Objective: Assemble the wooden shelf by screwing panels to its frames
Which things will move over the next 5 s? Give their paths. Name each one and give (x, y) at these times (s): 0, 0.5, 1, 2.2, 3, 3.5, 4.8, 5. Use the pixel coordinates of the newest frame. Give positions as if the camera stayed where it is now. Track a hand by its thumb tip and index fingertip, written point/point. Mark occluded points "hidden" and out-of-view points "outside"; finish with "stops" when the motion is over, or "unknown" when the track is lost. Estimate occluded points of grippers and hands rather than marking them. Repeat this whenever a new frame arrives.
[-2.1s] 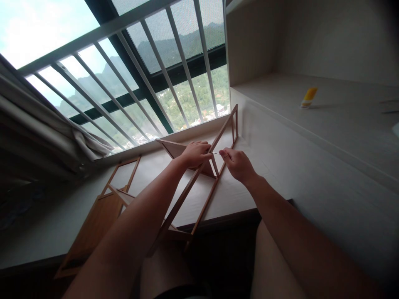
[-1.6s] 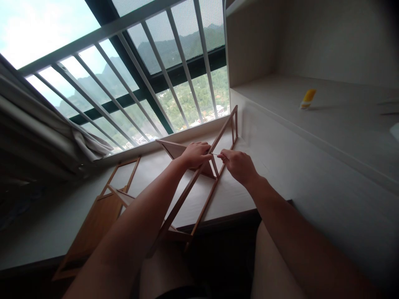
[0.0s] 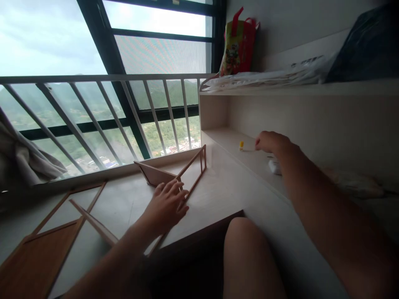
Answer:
wooden shelf frame with two panels: (166, 189) (164, 194) (165, 194) (158, 208) stops
left hand: (187, 207)/(190, 194) (172, 233)/(174, 224) (165, 232)/(168, 227) (173, 232)/(172, 226) (177, 223)/(175, 219) (177, 223)/(176, 220) (177, 224)/(175, 223) (177, 224)/(175, 223)

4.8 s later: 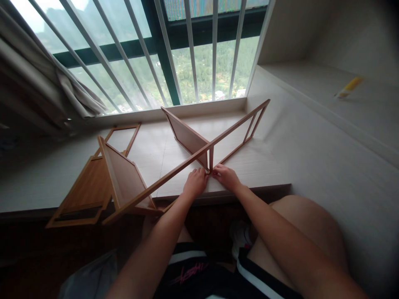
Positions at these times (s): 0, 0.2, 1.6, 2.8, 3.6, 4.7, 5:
wooden shelf frame with two panels: (191, 159) (192, 159) (194, 169) (193, 176) stops
small screw: (211, 172) (211, 172) (213, 187) (211, 195) (212, 194) hidden hidden
left hand: (208, 176)/(205, 176) (208, 177)/(205, 176) (209, 189)/(206, 189) (208, 195)/(205, 196) (209, 191)/(205, 193) (209, 191)/(207, 193) (209, 211)/(209, 215)
right hand: (214, 175)/(213, 176) (214, 175)/(213, 176) (215, 188)/(216, 188) (214, 191)/(212, 197) (215, 190)/(213, 197) (219, 194)/(214, 201) (221, 202)/(221, 200)

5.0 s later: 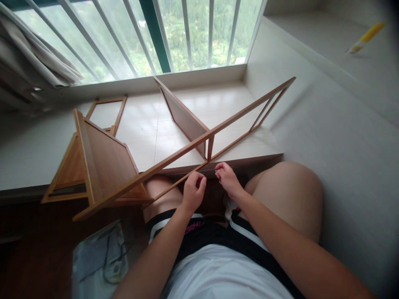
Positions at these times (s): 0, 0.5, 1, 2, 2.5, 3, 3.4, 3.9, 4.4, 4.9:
small metal screwdriver: (216, 171) (214, 186) (215, 183) (213, 170) stops
left hand: (205, 178)/(205, 182) (213, 187)/(214, 190) (212, 179)/(213, 182) (202, 163)/(212, 166) stops
right hand: (217, 171)/(217, 169) (216, 183)/(219, 183) (217, 185)/(216, 191) (215, 173)/(215, 177) (216, 176)/(215, 181) (217, 174)/(217, 180) (216, 178)/(217, 186) (216, 177)/(216, 183) stops

